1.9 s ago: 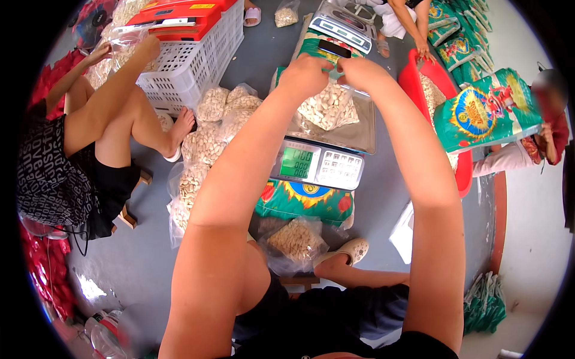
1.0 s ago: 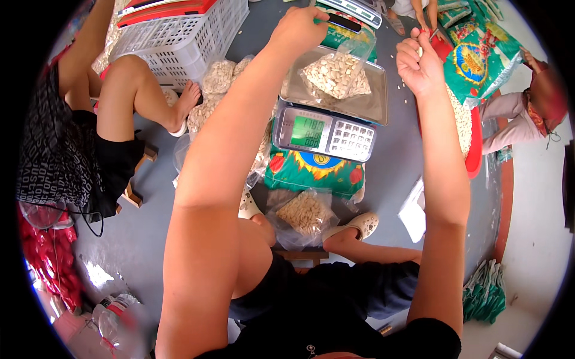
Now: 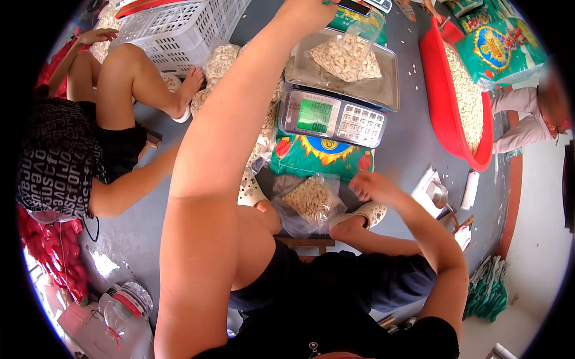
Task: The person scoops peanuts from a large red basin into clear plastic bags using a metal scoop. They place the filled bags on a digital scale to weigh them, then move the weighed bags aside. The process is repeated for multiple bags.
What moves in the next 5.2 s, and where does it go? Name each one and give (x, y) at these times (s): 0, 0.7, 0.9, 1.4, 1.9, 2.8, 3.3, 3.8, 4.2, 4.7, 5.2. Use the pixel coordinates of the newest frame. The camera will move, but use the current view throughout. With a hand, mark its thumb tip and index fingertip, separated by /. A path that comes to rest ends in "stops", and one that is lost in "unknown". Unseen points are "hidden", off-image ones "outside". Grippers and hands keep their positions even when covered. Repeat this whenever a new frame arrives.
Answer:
clear plastic bag of seeds: (346, 57) (356, 68) (356, 62) (296, 43) (217, 68) (222, 66) stops
small wooden folding stool: (305, 245) (305, 245) (305, 245) (305, 245) (305, 245) (305, 245) (305, 245) (305, 245) (314, 254) (312, 244) (321, 237)
left hand: (331, 7)/(332, 3) (385, 64)/(347, 26) (362, 51)/(352, 43) outside (208, 49)/(210, 48) (283, 215)/(279, 203) (305, 241)/(304, 230) (283, 225)/(287, 209) (319, 239)/(306, 240) (332, 246)/(320, 252) (333, 269)/(328, 272)
right hand: (354, 180)/(352, 187) (360, 215)/(356, 216) (354, 218)/(350, 219) (358, 221)/(357, 221) (350, 222)/(350, 222) (399, 213)/(396, 202) (406, 223)/(405, 211) (441, 244)/(440, 228) (483, 301)/(486, 287) (430, 248)/(429, 238) (412, 225)/(412, 225)

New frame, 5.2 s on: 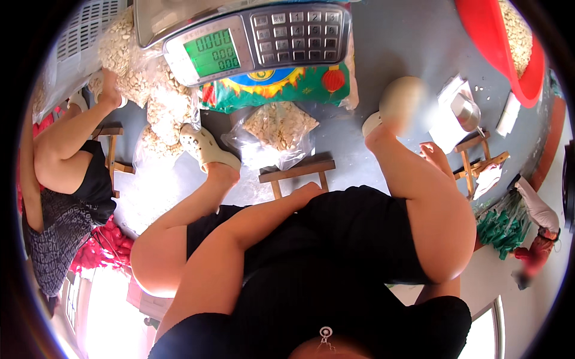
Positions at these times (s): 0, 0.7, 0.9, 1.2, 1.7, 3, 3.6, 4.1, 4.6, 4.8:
metal scoop: (464, 112) (464, 112) (464, 112) (464, 112) (459, 111) (480, 108) (477, 99) (480, 100) (481, 102) (476, 101)
clear plastic bag: hidden hidden hidden hidden hidden (460, 102) (441, 103) (436, 96) (419, 90) (406, 88)
small wooden folding stool: (297, 174) hidden hidden hidden hidden (447, 142) stops
left hand: (322, 201)/(319, 201) (370, 146)/(364, 144) (342, 156)/(335, 155) (337, 163)/(329, 163) (341, 169)/(334, 170) (442, 105)/(442, 101) (437, 111)/(433, 106) (428, 97)/(427, 97) (404, 82)/(401, 78) (383, 87)/(379, 76)
right hand: (426, 151)/(427, 148) (415, 144)/(415, 137) (424, 144)/(422, 139) (467, 130)/(467, 127) (460, 132)/(461, 127) (450, 118)/(448, 118) (446, 106)/(441, 105) (445, 106)/(444, 106) stops

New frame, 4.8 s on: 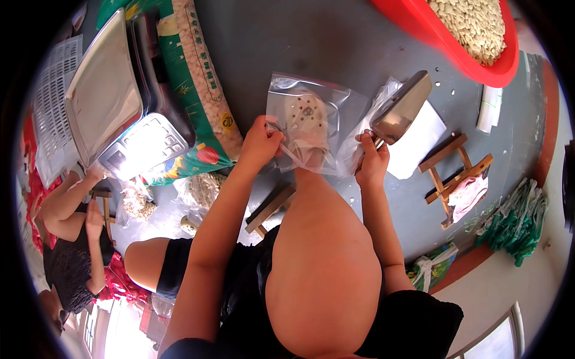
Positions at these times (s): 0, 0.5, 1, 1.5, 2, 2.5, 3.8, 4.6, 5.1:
metal scoop: (401, 109) (407, 115) (410, 118) (411, 119) (414, 119) (407, 118) (419, 117) (381, 100) (421, 62)
clear plastic bag: (313, 123) (303, 120) (302, 120) (305, 110) (290, 101) (298, 104) (293, 93) (259, 94) (340, 113)
left hand: (280, 134)/(277, 121) (269, 132)/(268, 117) (263, 132)/(254, 110) (295, 96)/(300, 83) (331, 125)/(329, 122) (298, 119)/(307, 108) (254, 58)/(251, 56) (250, 90)/(239, 97) (311, 90)/(310, 80)
right hand: (366, 135)/(366, 132) (372, 138)/(372, 135) (377, 139)/(377, 137) (377, 141)/(377, 139) (379, 141)/(380, 138) (374, 140)/(373, 137) (379, 139)/(379, 137) (357, 141)/(362, 135) (382, 104)/(389, 105)

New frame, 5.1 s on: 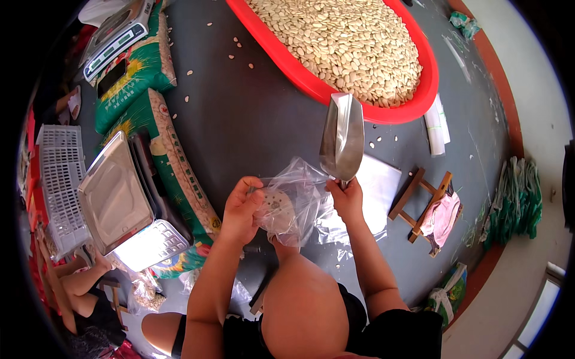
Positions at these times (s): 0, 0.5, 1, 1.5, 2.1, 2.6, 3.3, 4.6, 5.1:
metal scoop: (342, 137) (409, 107) (364, 52) (367, 36) (316, 178) (310, 192) (296, 154) (381, 38) (360, 116)
clear plastic bag: (292, 201) (296, 182) (282, 170) (272, 159) (286, 143) (298, 167) (268, 146) (273, 151) (271, 150)
left hand: (264, 193)/(262, 185) (240, 180)/(249, 183) (236, 170)/(245, 158) (241, 162)/(234, 139) (256, 156)/(259, 127) (277, 179)/(285, 152) (247, 163)/(253, 135) (253, 168)/(259, 145) (259, 175)/(262, 142)
right hand: (326, 182)/(333, 180) (424, 131)/(431, 135) (358, 63)/(364, 66) (377, 66)/(382, 74) (356, 205)/(355, 193) (333, 213)/(338, 204) (338, 163)/(346, 159) (385, 66)/(388, 74) (379, 160)/(376, 157)

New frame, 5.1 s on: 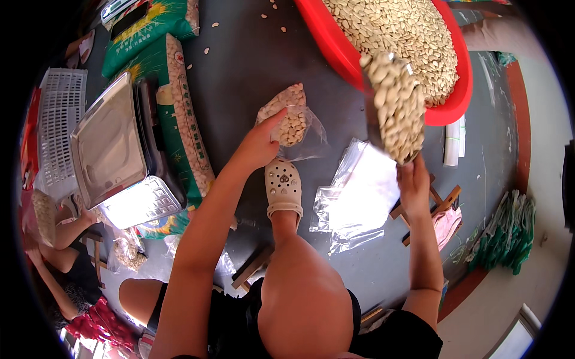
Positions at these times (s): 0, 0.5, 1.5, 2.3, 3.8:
metal scoop: (395, 108) (311, 142) (423, 163) (365, 193) (389, 157)
clear plastic bag: (288, 120) (284, 116) (237, 131) stops
clear plastic bag: hidden hidden hidden (338, 189) (318, 180)
left hand: (272, 143)/(283, 109) (278, 156)/(297, 115) (206, 153)/(200, 126) (326, 188)/(324, 188) (286, 179)/(299, 172)
right hand: (405, 157)/(401, 153) (338, 169)/(343, 167) (401, 207)/(405, 196) (344, 214)/(350, 212) (350, 192)/(356, 195)

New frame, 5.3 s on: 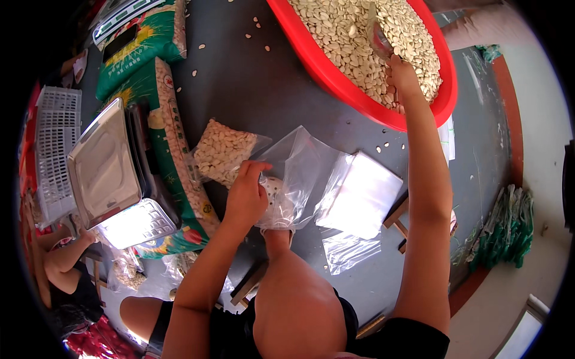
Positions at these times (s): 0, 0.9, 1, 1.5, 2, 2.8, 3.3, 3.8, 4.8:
metal scoop: (382, 38) (404, 59) (405, 75) (335, 180) (330, 170) (414, 131) (390, 68) (395, 70) (336, 194)
clear plastic bag: (296, 178) (292, 160) (297, 157) (324, 155) (309, 152) (292, 146) (302, 151) stops
left hand: (256, 186)/(267, 168) (261, 163)/(266, 136) (266, 159)/(272, 130) (290, 167)/(316, 135) (313, 194)/(344, 164) (290, 161)/(312, 130) (275, 161)/(290, 130) (276, 162)/(287, 132) (296, 187)/(319, 151)
right hand: (392, 59)/(387, 67) (408, 101)/(404, 105) (410, 125)/(404, 126) (357, 214)/(361, 212) (348, 193)/(360, 194) (450, 170)/(448, 177) (387, 76)/(395, 81) (410, 101)/(404, 111) (359, 223)/(365, 223)

